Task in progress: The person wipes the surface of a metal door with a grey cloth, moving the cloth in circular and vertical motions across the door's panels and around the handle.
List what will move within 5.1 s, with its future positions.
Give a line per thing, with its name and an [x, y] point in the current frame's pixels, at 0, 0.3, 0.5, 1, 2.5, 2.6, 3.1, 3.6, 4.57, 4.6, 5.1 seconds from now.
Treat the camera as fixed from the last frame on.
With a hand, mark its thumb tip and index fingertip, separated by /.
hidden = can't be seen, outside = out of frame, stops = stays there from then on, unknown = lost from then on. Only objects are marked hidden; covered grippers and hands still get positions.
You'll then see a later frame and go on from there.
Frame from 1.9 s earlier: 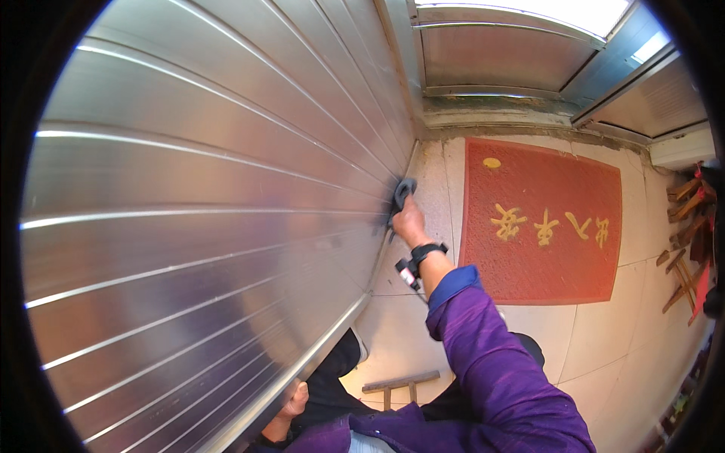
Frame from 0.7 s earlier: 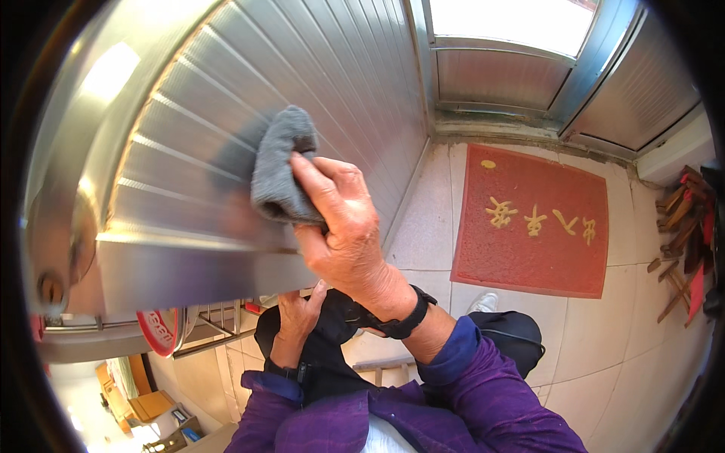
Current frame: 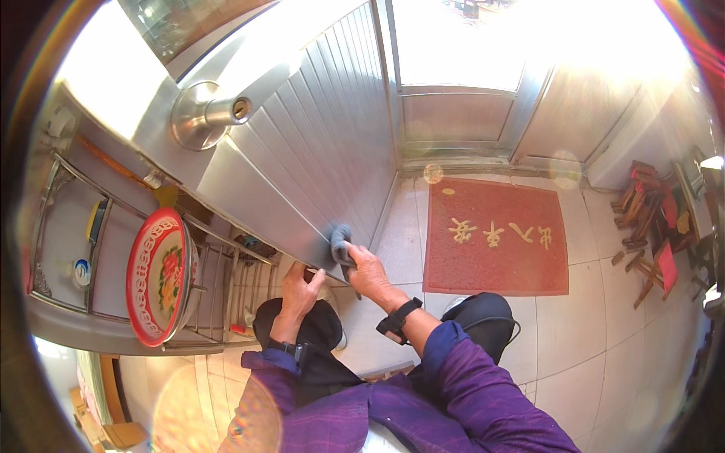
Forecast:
grey cloth: [340, 245] [353, 256] [357, 272] [360, 292] [254, 249] [259, 239] [311, 234] [371, 125] [419, 132] [419, 138] [410, 225]
metal door with lever handle: [294, 142] [308, 147] [308, 154] [308, 154] [307, 156] [307, 159] [344, 147] [433, 72] [460, 80] [461, 80] [497, 121]
left hand: [322, 272]/[317, 264] [326, 278]/[325, 275] [335, 291]/[337, 293] [336, 289]/[349, 287] [246, 256]/[242, 248] [252, 243]/[249, 234] [315, 249]/[315, 236] [385, 183]/[360, 134] [424, 181]/[410, 142] [422, 185]/[410, 149] [412, 225]/[408, 219]
right hand: [352, 263]/[342, 245] [362, 269]/[357, 254] [365, 287]/[357, 267] [366, 302]/[358, 289] [377, 279]/[368, 263] [378, 254]/[366, 234] [331, 61]/[312, 26] [548, 50]/[543, 34] [581, 128]/[608, 108] [582, 131]/[610, 110] [591, 192]/[619, 174]

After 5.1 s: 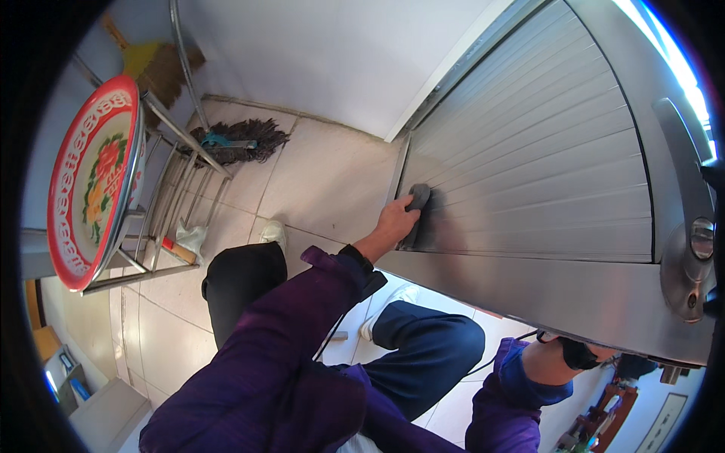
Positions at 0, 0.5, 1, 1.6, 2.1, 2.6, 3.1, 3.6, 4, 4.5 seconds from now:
grey cloth: [417, 206] [596, 129] [499, 99] [412, 205] [552, 174] [397, 220] [431, 203] [391, 214] [352, 296] [372, 294]
metal door with lever handle: [555, 164] [574, 198] hidden hidden hidden hidden hidden [563, 222] [540, 220] [540, 220]
left hand: [420, 208]/[415, 198] [574, 179]/[592, 135] [494, 123]/[490, 103] [412, 203]/[410, 197] [537, 204]/[533, 166] [397, 233]/[395, 221] [431, 209]/[440, 194] [384, 222]/[406, 184] [324, 313]/[350, 293] [350, 283]/[359, 264]
right hand: [618, 309]/[639, 309] [628, 293]/[648, 294] unknown

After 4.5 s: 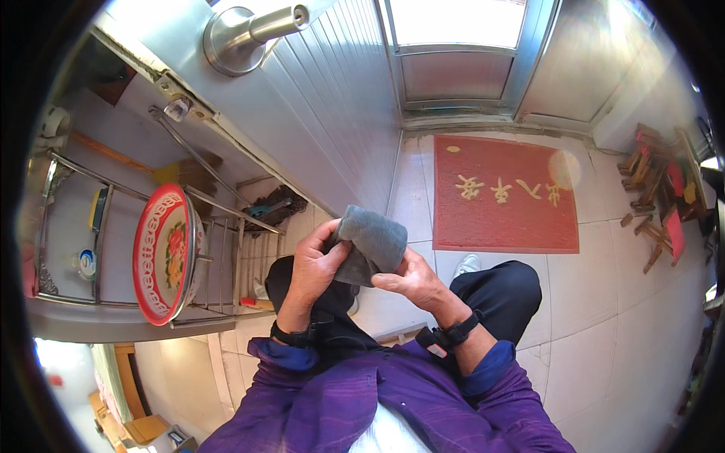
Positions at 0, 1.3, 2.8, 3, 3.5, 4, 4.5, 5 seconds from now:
grey cloth: [369, 243] [357, 177] [381, 169] [376, 211] [382, 189] [381, 206] [388, 182] [399, 148]
metal door with lever handle: [312, 119] [297, 97] [289, 117] [292, 116] [287, 121] [297, 123] [291, 110] [289, 107]
left hand: [348, 241]/[350, 225] [281, 203]/[273, 193] [272, 220]/[262, 206] [274, 223]/[264, 209] [280, 227]/[268, 211] [294, 233]/[286, 246] [307, 249]/[292, 252] [325, 241]/[305, 242]
right hand: [378, 274]/[371, 241] [356, 189]/[359, 180] [385, 182]/[383, 169] [379, 219]/[378, 211] [384, 200]/[383, 188] [382, 212]/[382, 204] [389, 188]/[389, 181] [401, 154]/[399, 147]

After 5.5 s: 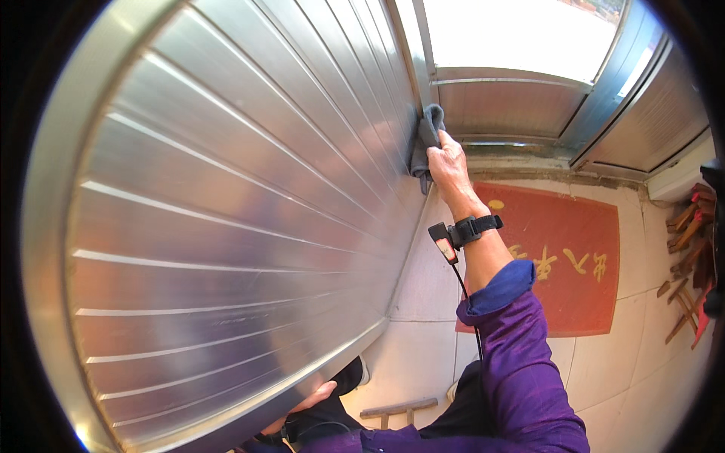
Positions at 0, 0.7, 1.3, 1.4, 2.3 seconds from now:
grey cloth: [426, 138] outside [169, 410] [162, 416] [406, 160]
metal door with lever handle: [232, 204] [258, 208] [213, 216] [205, 236] [212, 252]
left hand: [329, 388]/[314, 371] [333, 379]/[326, 366] [268, 395]/[254, 373] [248, 393]/[237, 370] [251, 409]/[247, 397]
right hand: [435, 150]/[430, 130] outside [233, 431]/[177, 411] [229, 432]/[175, 428] [403, 175]/[408, 158]

